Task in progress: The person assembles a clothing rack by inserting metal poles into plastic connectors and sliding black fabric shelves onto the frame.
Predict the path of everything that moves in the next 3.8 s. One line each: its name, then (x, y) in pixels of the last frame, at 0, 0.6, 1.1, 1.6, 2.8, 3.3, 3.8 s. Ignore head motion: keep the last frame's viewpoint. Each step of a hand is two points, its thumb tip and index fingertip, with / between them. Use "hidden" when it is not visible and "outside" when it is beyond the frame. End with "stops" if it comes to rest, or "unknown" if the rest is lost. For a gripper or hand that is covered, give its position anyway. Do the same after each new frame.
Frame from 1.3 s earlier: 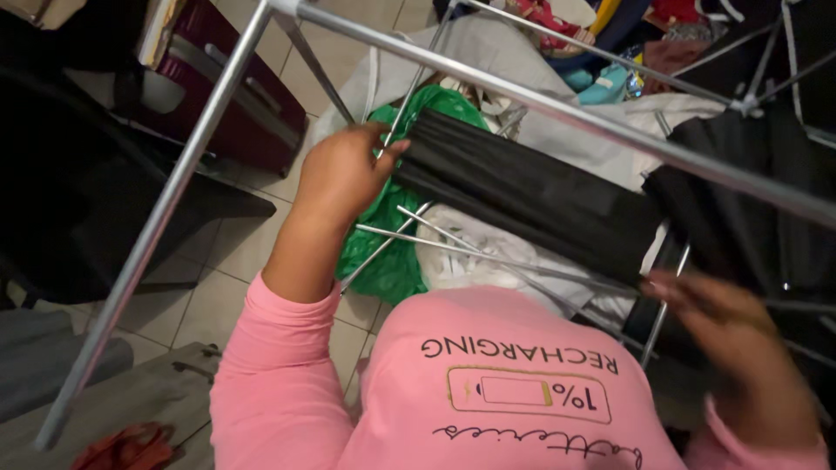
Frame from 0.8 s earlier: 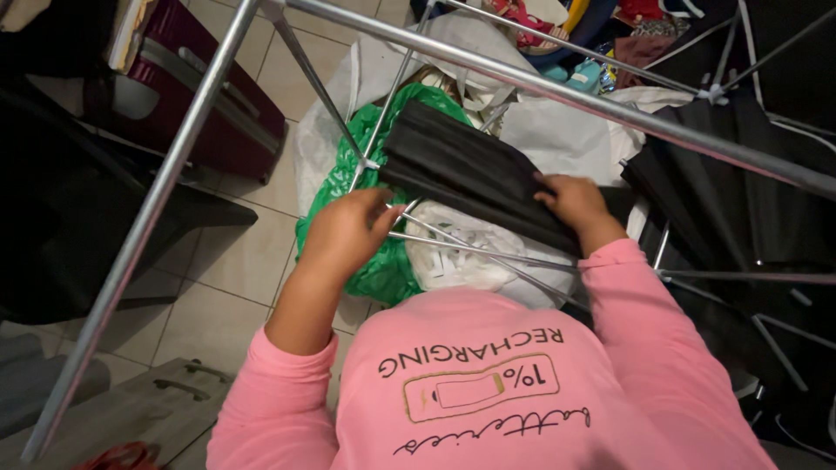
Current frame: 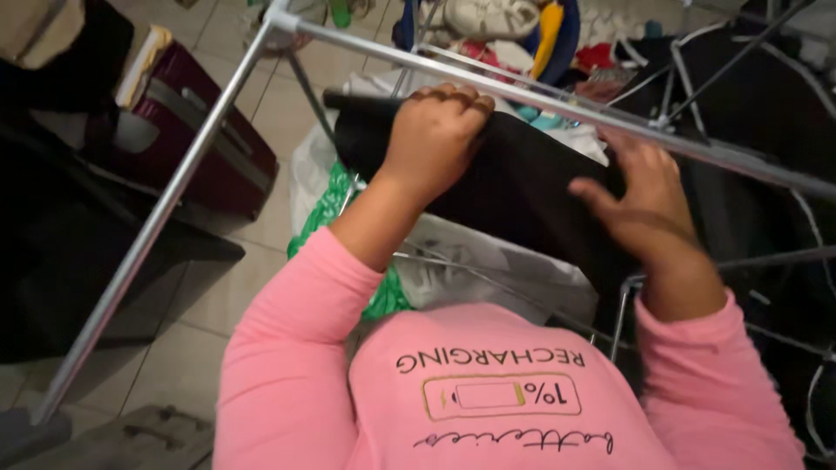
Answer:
black fabric shelf: (509, 183) (544, 152) (555, 132) (512, 207) (441, 112) stops
long silver metal pole: (562, 107) (562, 107) (562, 107) (562, 107) (560, 15) (573, 23) (561, 43)
left hand: (480, 128)/(490, 108) (404, 64)/(421, 35) (365, 22)/outside (394, 188)/(396, 183) outside unknown
right hand: (578, 183)/(597, 133) (747, 149)/(749, 150) (781, 144)/(784, 131) (651, 197)/(647, 195) outside outside (393, 21)/(429, 19)

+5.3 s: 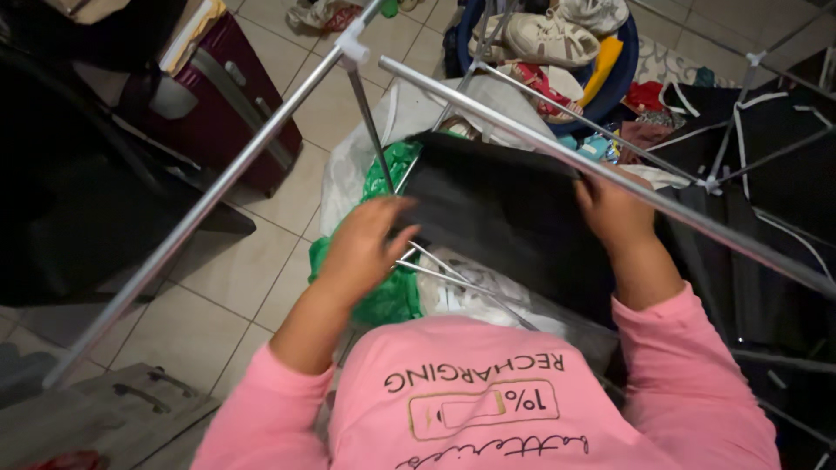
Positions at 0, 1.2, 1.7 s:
black fabric shelf: (509, 219) (454, 268) (432, 249)
long silver metal pole: (601, 170) (532, 203) (537, 183)
left hand: (419, 231)/(414, 198) (414, 268)/(423, 264) (445, 317)/(480, 312)
right hand: (578, 183)/(582, 172) (547, 220)/(539, 205) (483, 195)/(489, 150)

